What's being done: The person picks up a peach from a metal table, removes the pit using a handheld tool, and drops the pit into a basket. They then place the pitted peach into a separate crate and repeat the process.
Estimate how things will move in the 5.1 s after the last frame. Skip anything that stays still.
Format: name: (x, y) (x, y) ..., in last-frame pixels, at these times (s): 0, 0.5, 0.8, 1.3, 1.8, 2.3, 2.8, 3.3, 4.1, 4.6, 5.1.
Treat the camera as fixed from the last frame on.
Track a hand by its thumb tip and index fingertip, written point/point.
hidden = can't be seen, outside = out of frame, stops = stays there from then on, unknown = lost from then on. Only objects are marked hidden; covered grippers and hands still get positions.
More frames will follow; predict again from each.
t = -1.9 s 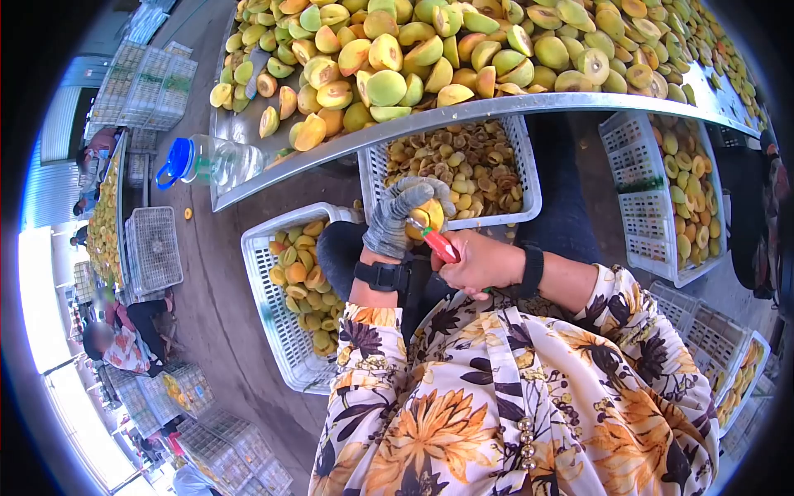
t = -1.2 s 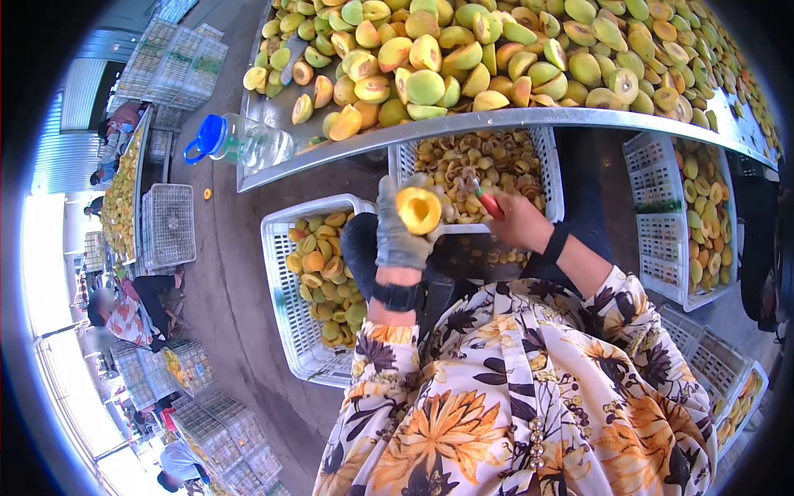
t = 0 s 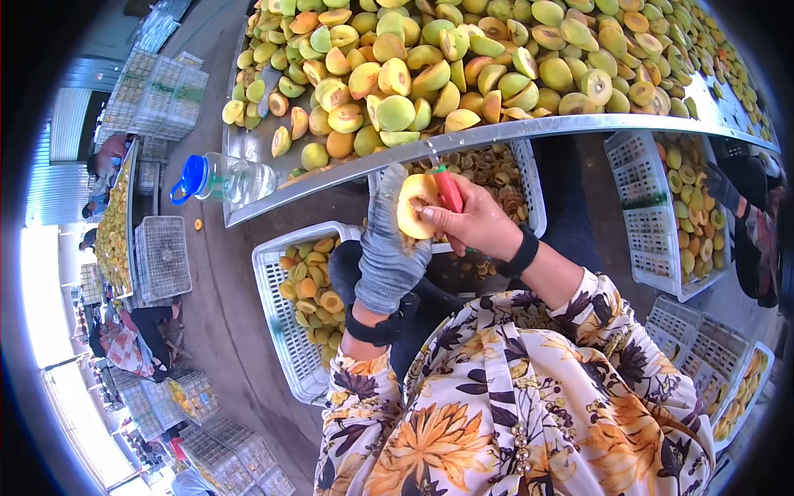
red-handled pitting tool: (448, 188) (442, 226) (450, 231) (443, 251) (440, 261) (439, 267) (437, 268) (443, 273) (447, 271) (433, 282) (479, 219)
orange-yellow peach half: (418, 206) (401, 208) (426, 205) (420, 231) (425, 236) (421, 239) (418, 240) (418, 243) (419, 246) (432, 215) (339, 280)
left hand: (435, 231)/(393, 175) (367, 202)/(388, 179) (403, 203)/(404, 180) (410, 204)/(424, 199) (413, 205)/(425, 202) (407, 212)/(422, 208) (406, 215)/(425, 212) (418, 212)/(422, 202) (397, 203)/(421, 202) (392, 191)/(416, 197) (292, 269)/(331, 257)
right hand: (425, 208)/(426, 189) (431, 243)/(440, 212) (445, 248)/(452, 231) (448, 270)/(446, 255) (447, 287)/(443, 276) (444, 304)/(435, 297) (443, 293)/(434, 284) (449, 312)/(439, 304) (450, 284)/(440, 277) (449, 323)/(428, 317) (466, 248)/(471, 234)

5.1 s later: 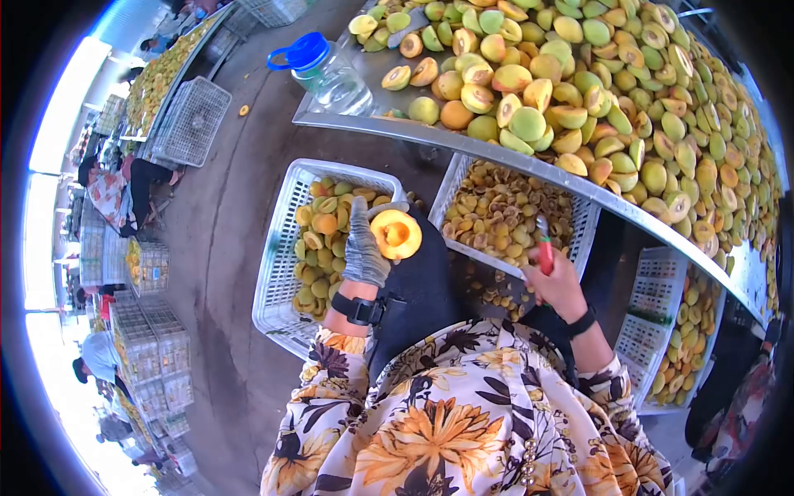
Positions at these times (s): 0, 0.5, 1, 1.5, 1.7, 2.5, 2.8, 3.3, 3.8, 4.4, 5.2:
red-handled pitting tool: (545, 253) (492, 243) (512, 262) (485, 284) (480, 286) (563, 249) (557, 260) (533, 276) (561, 282) (551, 229) (534, 249)
orange-yellow peach half: (396, 234) (477, 239) (479, 237) (496, 239) (496, 241) (486, 251) (467, 248) hidden hidden hidden hidden
green-yellow peach half: (423, 110) (423, 110) (423, 110) (423, 110) (423, 110) (423, 110) (423, 110) (423, 110) (419, 97) (494, 198) (507, 221)
left hand: (359, 197)/(401, 208) (467, 218)/(481, 222) (455, 195)/(486, 206) (488, 206)/(498, 206) (491, 207)/(497, 207) (467, 200)/(500, 230) (437, 193)/(475, 216) (347, 193)/(336, 186) (442, 107)/(435, 92) (472, 145)/(510, 167) (495, 187)/(513, 192)
right hand: (523, 270)/(529, 261) (476, 262)/(485, 247) (492, 275)/(500, 272) (470, 309)/(475, 305) (468, 313)/(469, 307) (540, 263)/(536, 256) (541, 268)/(545, 255) (530, 288)/(540, 274) (554, 290)/(567, 273) (532, 240)/(550, 223) (520, 262)/(535, 249)

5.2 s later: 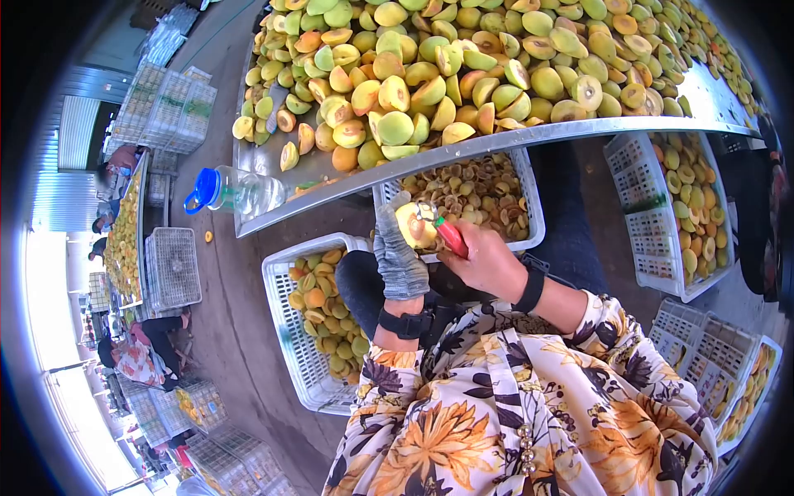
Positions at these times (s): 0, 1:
red-handled pitting tool: (450, 236) (454, 263)
green-yellow peach half: (417, 226) (437, 235)
left hand: (378, 210)/(406, 199) (415, 206)/(431, 203)
right hand: (443, 255)/(452, 235) (454, 282)/(458, 262)

